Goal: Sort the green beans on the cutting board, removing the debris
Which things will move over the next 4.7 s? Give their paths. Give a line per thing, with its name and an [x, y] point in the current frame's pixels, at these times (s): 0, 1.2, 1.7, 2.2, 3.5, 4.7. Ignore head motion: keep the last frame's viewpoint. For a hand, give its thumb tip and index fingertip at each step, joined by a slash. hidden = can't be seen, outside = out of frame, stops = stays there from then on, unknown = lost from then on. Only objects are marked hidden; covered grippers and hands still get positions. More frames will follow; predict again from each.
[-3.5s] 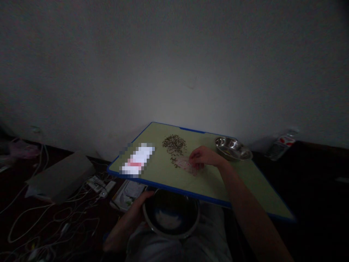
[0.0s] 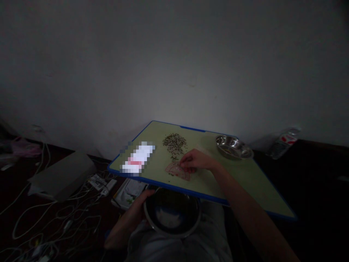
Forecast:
translucent pink plastic protractor: [178, 171] [178, 171] [192, 175] [190, 172] [182, 175] [176, 180]
right hand: [180, 167]/[181, 169] [180, 168]/[179, 169] [192, 171]/[191, 172] [191, 168]/[190, 170] [185, 172]/[185, 174] [179, 175]/[179, 177]

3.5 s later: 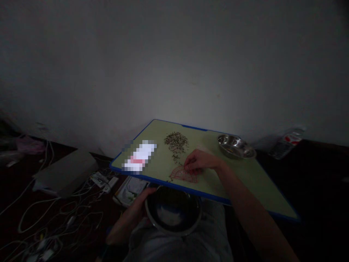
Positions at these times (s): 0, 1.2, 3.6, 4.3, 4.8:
translucent pink plastic protractor: [184, 174] [177, 178] [187, 159] [198, 163] [196, 163]
right hand: [186, 170]/[186, 172] [180, 174]/[180, 176] [187, 156]/[188, 158] [198, 159]/[199, 160] [196, 158]/[197, 160]

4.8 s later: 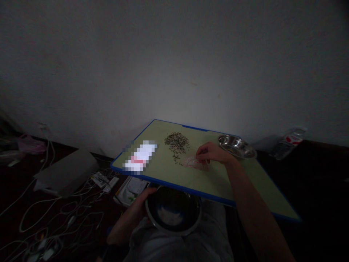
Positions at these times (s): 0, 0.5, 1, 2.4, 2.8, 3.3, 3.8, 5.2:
translucent pink plastic protractor: [196, 163] [195, 163] [195, 164] [195, 163] [192, 163] [189, 165] [184, 165] [179, 176]
right hand: [197, 159]/[198, 160] [195, 159]/[197, 161] [195, 159]/[196, 161] [196, 159]/[197, 161] [193, 160]/[194, 162] [191, 161]/[192, 163] [186, 161]/[185, 162] [183, 173]/[186, 176]

